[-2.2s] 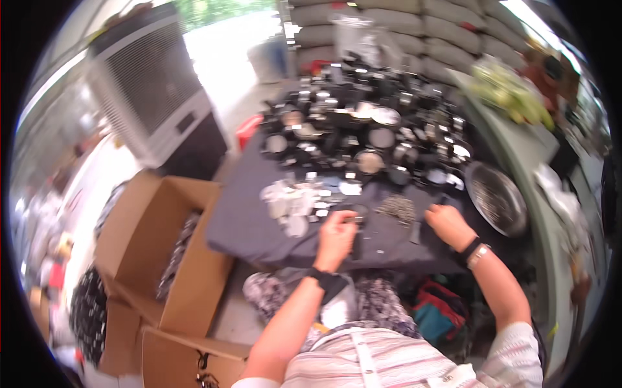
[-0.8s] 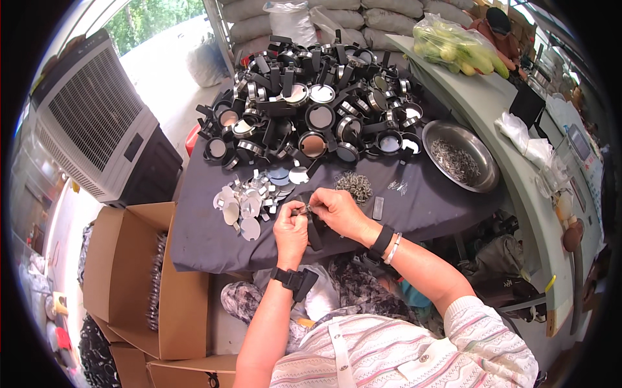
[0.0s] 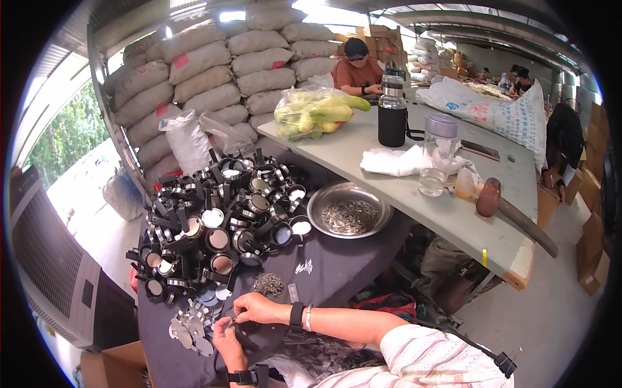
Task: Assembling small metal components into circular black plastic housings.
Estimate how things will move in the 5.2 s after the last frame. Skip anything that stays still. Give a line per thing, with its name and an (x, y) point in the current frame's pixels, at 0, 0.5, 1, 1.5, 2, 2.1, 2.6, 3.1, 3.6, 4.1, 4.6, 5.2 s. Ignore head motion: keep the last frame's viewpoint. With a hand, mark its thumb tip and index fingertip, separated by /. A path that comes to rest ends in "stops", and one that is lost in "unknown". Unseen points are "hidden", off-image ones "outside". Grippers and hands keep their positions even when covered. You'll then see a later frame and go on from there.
black ring housing with metal lid: (236, 325) (236, 315) (234, 322) (257, 314) (243, 323) (241, 328) (238, 325) hidden hidden hidden hidden hidden
small flat grey metal tool: (294, 293) (290, 291) (286, 290) (272, 296) (243, 321) (242, 323) (267, 306) (291, 289) (289, 295) (292, 286) stops
left hand: (231, 324)/(229, 320) (233, 325)/(228, 318) (228, 329)/(227, 328) (242, 323)/(242, 319) (241, 324)/(242, 321) (244, 332)/(241, 326) (244, 326)/(236, 325) (189, 238)/(194, 242) (310, 325)/(328, 307) outside (231, 364)/(232, 354) unknown
right hand: (236, 319)/(238, 314) (254, 302)/(252, 297) (288, 302)/(289, 284) (274, 293)/(273, 289) (252, 325)/(249, 317) (251, 326)/(247, 318) (242, 321)/(240, 314) (295, 290)/(300, 285) (295, 291)/(299, 287) (298, 283)/(296, 276) (223, 311)/(224, 304) (194, 304)/(202, 295)

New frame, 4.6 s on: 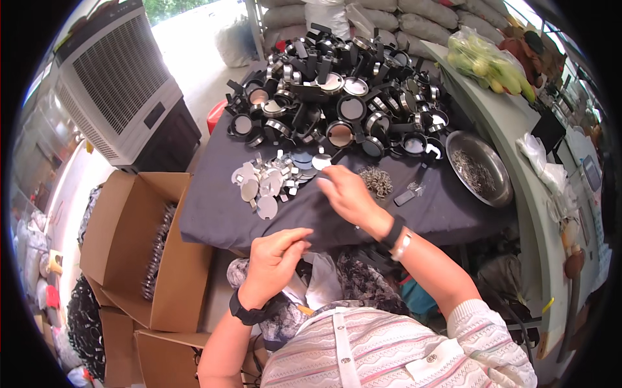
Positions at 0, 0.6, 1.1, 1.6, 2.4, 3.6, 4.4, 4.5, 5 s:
large cardboard box of black ring housings: (180, 362) (180, 362) (180, 362) outside outside outside outside outside outside
left hand: (299, 243)/(309, 232) (166, 346)/(165, 340) (206, 364)/(219, 365) (216, 342)/(215, 340) (163, 358)/(168, 357) (254, 386)/outside outside outside outside
right hand: (321, 181)/(324, 175) (285, 158)/(294, 155) (275, 169)/(281, 148) (245, 241)/(224, 219) (233, 236)/(217, 221) (212, 340)/(215, 329) (128, 365)/(127, 364) (126, 376)/(125, 375) outside

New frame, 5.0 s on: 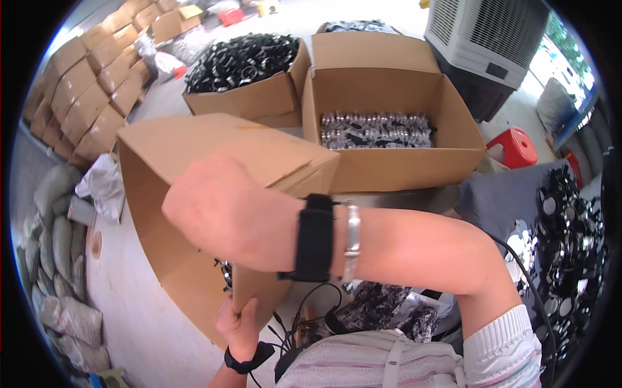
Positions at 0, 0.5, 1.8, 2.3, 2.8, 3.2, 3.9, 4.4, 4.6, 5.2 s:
large cardboard box of black ring housings: (219, 209) (208, 207) (225, 203) (239, 201) (244, 222) (368, 166) stops
left hand: (257, 301)/(250, 300) (259, 269)/(257, 269) (179, 288)/(171, 286) (203, 310)/(203, 309) (296, 316)/(296, 306) (303, 217)/(287, 197) (430, 215)/(419, 187) (460, 220)/(453, 193) (444, 218)/(437, 194) (367, 210)/(361, 194)
right hand: (201, 218)/(195, 218) (180, 215)/(182, 212) (286, 93)/(278, 89) (290, 86)/(290, 85) (311, 121)/(309, 114) (378, 188)/(372, 154) (436, 306)/(441, 286) (428, 310)/(430, 294) (428, 310)/(430, 297) (432, 310)/(435, 299)

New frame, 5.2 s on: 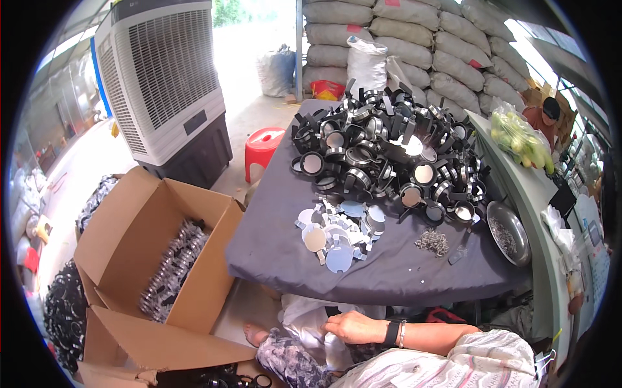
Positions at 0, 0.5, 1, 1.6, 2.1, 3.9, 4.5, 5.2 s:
bunch of black and silver ring housings: hidden outside outside (297, 208) stops
black ring housing with silver band: hidden hidden hidden hidden hidden hidden (216, 319) (232, 317)
left hand: (227, 338)/(213, 332) outside outside (281, 196)/(265, 185) (295, 200)/(264, 182) (253, 210)/(239, 190) (223, 335)/(224, 335) (243, 316)/(241, 313)
right hand: (339, 333)/(329, 329) (354, 327)/(346, 326) (364, 327)/(357, 326) (397, 274)/(398, 261) (390, 282)/(390, 267) (385, 276)/(383, 270) (399, 272)/(394, 261) (411, 263)/(410, 253)

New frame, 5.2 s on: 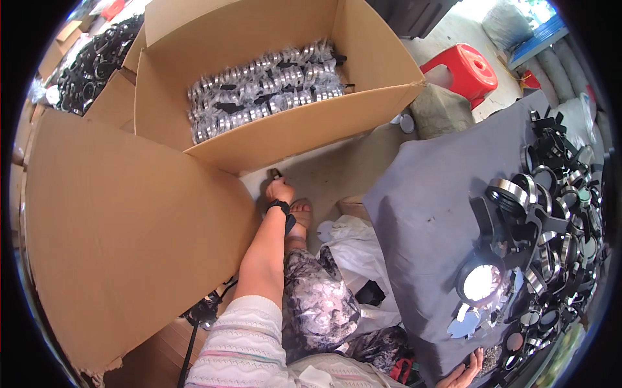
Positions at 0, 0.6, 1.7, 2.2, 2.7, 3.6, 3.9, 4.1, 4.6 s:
black ring housing with silver band: (276, 176) (284, 175) (467, 315) (471, 326) (474, 329) (479, 331) stops
left hand: (287, 186)/(288, 180) (277, 188)/(277, 178) (479, 326)/(482, 322) (478, 333)/(482, 329) (467, 357)/(488, 324) (465, 355)/(486, 330) (467, 355)/(486, 334) (466, 357)/(486, 335) (465, 356)/(486, 329)
right hand: (465, 362)/(474, 352) (452, 354)/(464, 347) (464, 379)/(463, 380) (456, 377)/(456, 377) (458, 373)/(458, 372) (486, 356)/(488, 353) (485, 333)/(485, 331) (490, 336)/(486, 334) (501, 338)/(502, 332)

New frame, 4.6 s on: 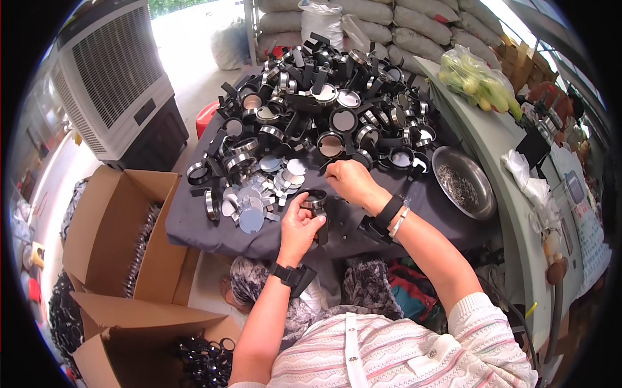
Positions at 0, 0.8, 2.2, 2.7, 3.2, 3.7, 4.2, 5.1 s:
black ring housing with silver band: (313, 202) (295, 208) (298, 208) (299, 210) (314, 197) (311, 204) (314, 204) (314, 199)
round metal lid with tab: hidden (298, 166) (299, 179) (298, 180) (329, 179) (310, 192) (312, 193) (317, 192)
left hand: (322, 217)/(309, 194) (303, 225)/(291, 201) (309, 226)/(302, 205) (309, 225)/(301, 204) (321, 218)/(303, 189) (322, 219)/(300, 188) (322, 219)/(315, 196) (308, 206)/(310, 197)
right hand: (331, 178)/(329, 177) (336, 212)/(338, 209) (294, 172)/(292, 166) (293, 167)/(295, 163) (337, 185)/(341, 183) (324, 202)/(324, 198) (324, 210)/(323, 203) (357, 203)/(354, 188)

